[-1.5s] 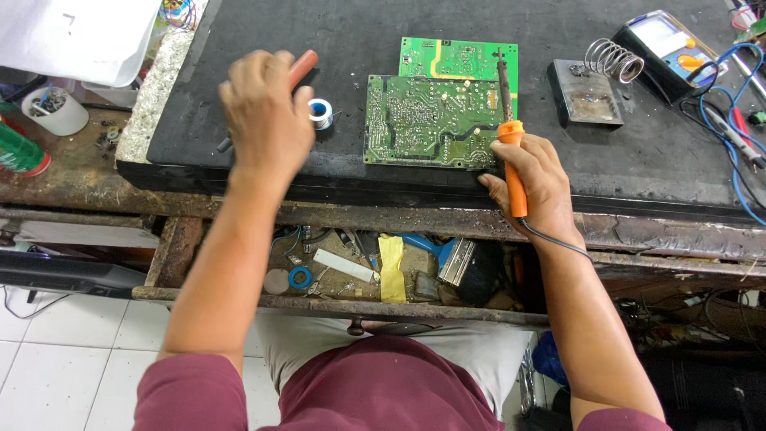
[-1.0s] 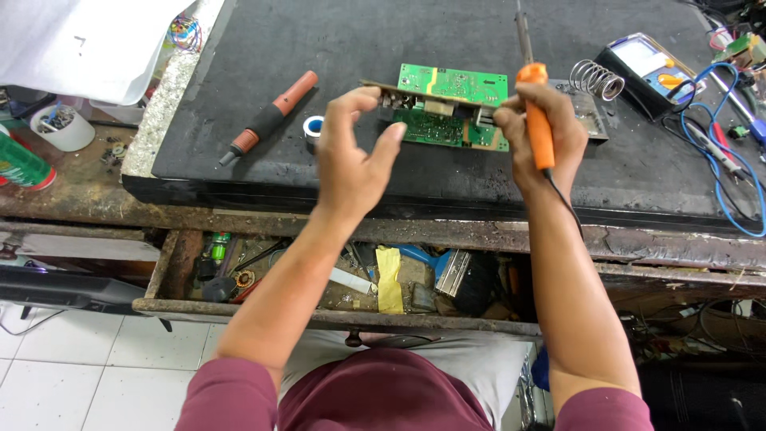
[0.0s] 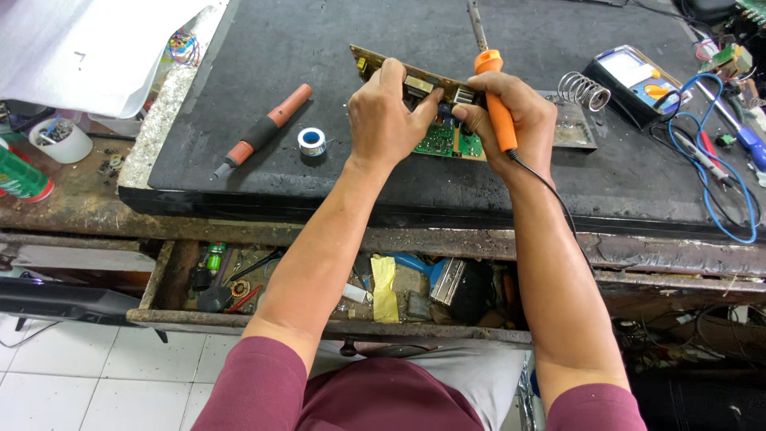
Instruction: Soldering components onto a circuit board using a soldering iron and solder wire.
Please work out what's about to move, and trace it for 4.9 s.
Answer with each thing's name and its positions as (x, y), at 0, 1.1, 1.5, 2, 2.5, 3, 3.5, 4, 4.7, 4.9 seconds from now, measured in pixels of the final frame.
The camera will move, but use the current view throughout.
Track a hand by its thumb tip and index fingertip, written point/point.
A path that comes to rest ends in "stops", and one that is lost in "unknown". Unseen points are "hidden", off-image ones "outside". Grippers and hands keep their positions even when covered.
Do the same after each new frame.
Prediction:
dark green circuit board: (421, 84) (439, 121) (431, 126) (438, 123) stops
orange soldering iron: (490, 68) (475, 184) (502, 178) (475, 179) (471, 175) (473, 175) (477, 174) (475, 174) (472, 181) (473, 182)
left hand: (438, 90)/(405, 86) (419, 145)/(425, 126) (393, 119)/(405, 108) (396, 118)/(407, 104) (396, 117)/(408, 106) (396, 117)/(409, 106) (396, 117)/(410, 106) (395, 119)/(408, 107) (391, 116)/(410, 109) (396, 110)/(419, 108)
right hand: (454, 107)/(472, 86) (439, 207)/(455, 189) (509, 223)/(503, 177) (489, 193)/(491, 175) (484, 189)/(487, 172) (488, 187)/(488, 171) (501, 186)/(491, 171) (499, 185)/(491, 170) (485, 193)/(487, 176) (486, 195)/(488, 177)

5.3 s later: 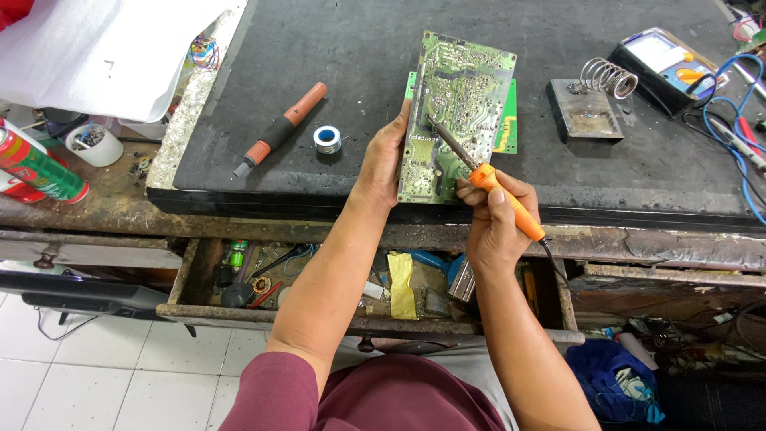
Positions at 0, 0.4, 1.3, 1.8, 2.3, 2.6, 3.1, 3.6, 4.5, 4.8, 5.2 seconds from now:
dark green circuit board: (455, 116) (454, 118) (461, 118) (454, 117) (455, 116) (455, 116) (454, 117) (454, 117) (514, 154) (564, 130) (478, 132)
orange soldering iron: (485, 178) (483, 180) (488, 181) (498, 186) (494, 180) (489, 180) (469, 193) (499, 187) (563, 216) (573, 221) (540, 205)
left hand: (408, 106)/(436, 110) (410, 102)/(441, 106) (409, 113)/(434, 113) (405, 110)/(431, 116) (407, 108)/(432, 116) (405, 111)/(430, 110) (401, 114)/(425, 111) (405, 111)/(429, 107) (506, 181)/(507, 171) (539, 214)/(527, 180) (442, 147)/(461, 136)
right hand: (497, 192)/(501, 175) (496, 194)/(499, 177) (499, 193)/(503, 177) (523, 204)/(515, 186) (517, 196)/(510, 180) (508, 196)/(505, 181) (461, 214)/(486, 192) (518, 202)/(516, 187) (588, 230)/(576, 211) (596, 236)/(587, 217) (556, 225)/(558, 205)

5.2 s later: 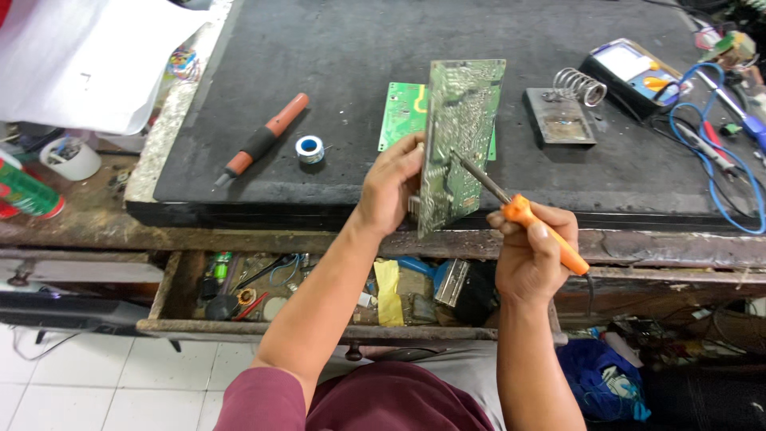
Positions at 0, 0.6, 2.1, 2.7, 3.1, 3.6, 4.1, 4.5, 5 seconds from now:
dark green circuit board: (457, 141) (433, 133) (435, 134) (436, 134) (439, 134) (436, 136) (425, 139) (428, 137) (431, 136)
orange soldering iron: (519, 211) (481, 184) (467, 191) (469, 192) (473, 192) (467, 196) (459, 196) stops
left hand: (423, 156)/(441, 145) (395, 124)/(414, 117) (393, 122)/(418, 121) (388, 125)/(413, 124) (390, 126)/(413, 134) (387, 126)/(414, 128) (392, 129)/(414, 135) (391, 128)/(389, 140) (392, 126)/(402, 126)
right hand: (535, 230)/(537, 211) (496, 194)/(495, 183) (475, 202)/(483, 190) (477, 203)/(484, 190) (483, 202)/(487, 190) (476, 208)/(483, 194) (465, 208)/(474, 195) (458, 212)/(471, 200) (460, 213)/(472, 200)

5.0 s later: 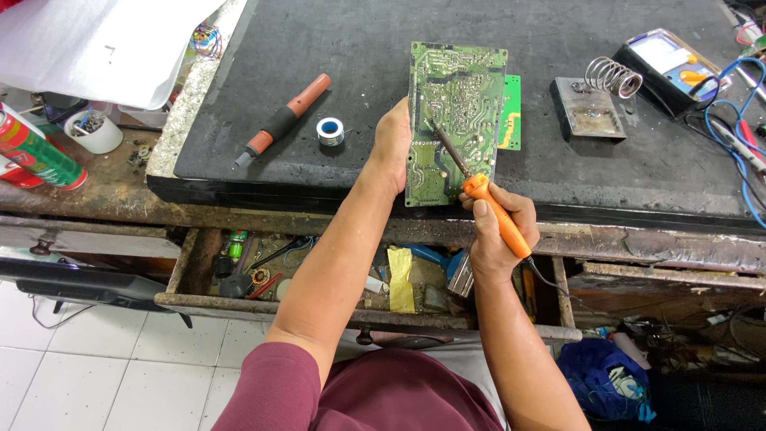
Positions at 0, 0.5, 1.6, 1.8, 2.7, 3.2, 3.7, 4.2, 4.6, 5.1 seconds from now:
dark green circuit board: (455, 122) (453, 124) (453, 124) (452, 126) (442, 111) (440, 105) stops
orange soldering iron: (478, 187) (486, 183) (503, 169) (500, 169) (525, 175) (519, 184) (509, 184) (507, 183) (515, 182) (526, 165)
left hand: (415, 110)/(425, 111) (410, 110)/(433, 105) (433, 125)/(440, 103) (428, 128)/(434, 107) (416, 134)/(421, 106) (418, 147)/(418, 110) (420, 145)/(420, 112) (421, 145)/(420, 115) (429, 149)/(426, 121) (431, 149)/(425, 123)
right hand: (482, 202)/(495, 189) (494, 196)/(502, 184) (516, 179)/(518, 169) (511, 179)/(515, 169) (543, 188)/(542, 174) (534, 187)/(532, 187) (523, 185)/(522, 188) (519, 184)/(522, 186) (528, 181)/(530, 184) (539, 163)/(540, 164)

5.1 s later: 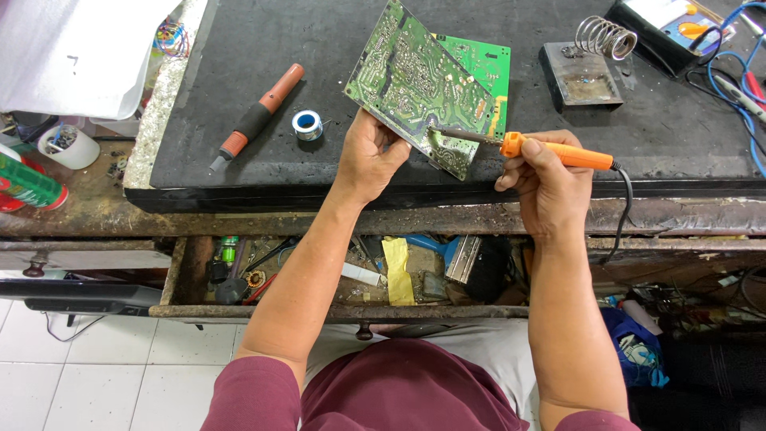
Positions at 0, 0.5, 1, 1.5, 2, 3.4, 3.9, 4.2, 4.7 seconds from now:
dark green circuit board: (419, 89) (422, 91) (422, 91) (431, 109) (435, 128) stops
orange soldering iron: (515, 145) (516, 142) (515, 147) (540, 121) (549, 145) (502, 178) stops
red and black desoldering pump: (255, 120) (255, 120) (255, 120) (255, 120) (255, 120) (305, 127) (323, 125) (336, 143) (365, 101)
left hand: (413, 137)/(403, 110) (410, 141)/(404, 116) (410, 138)/(403, 114) (432, 143)/(418, 126) (298, 111)/(285, 96) (324, 119)/(328, 118) (328, 121)/(345, 109) (317, 116)/(367, 163) (392, 102)/(385, 75)
right hand: (528, 141)/(530, 142) (527, 139)/(531, 137) (523, 144)/(530, 141) (500, 147)/(543, 115) (518, 178)/(540, 152) (515, 180)/(516, 176) (508, 185)/(511, 176) stops

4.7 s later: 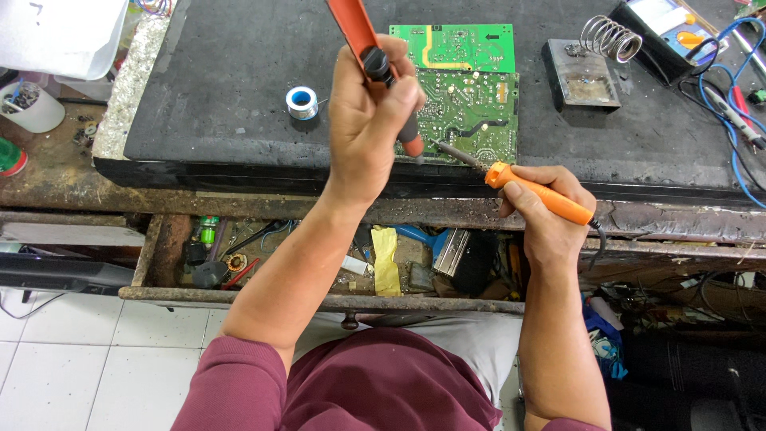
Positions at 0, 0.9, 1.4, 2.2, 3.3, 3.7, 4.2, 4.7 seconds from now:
orange soldering iron: (500, 176) (508, 184) (540, 172) (509, 177) (504, 171) (508, 159) (502, 167) (499, 174)
red and black desoldering pump: (383, 81) (426, 68) (391, 97) (371, 95) (394, 99) (391, 96) (391, 93) (378, 82)
left hand: (410, 84)/(404, 55) (448, 82)/(455, 65) (418, 115)/(432, 122) (396, 102)/(401, 89) (416, 107)/(414, 96) (416, 106)/(415, 94) (416, 104)/(412, 79) (397, 88)/(399, 78)
right hand: (509, 184)/(512, 174) (517, 191)/(524, 184) (539, 191)/(562, 174) (517, 182)/(523, 175) (507, 180)/(520, 167) (512, 172)/(522, 153) (505, 177)/(519, 163) (502, 185)/(515, 172)

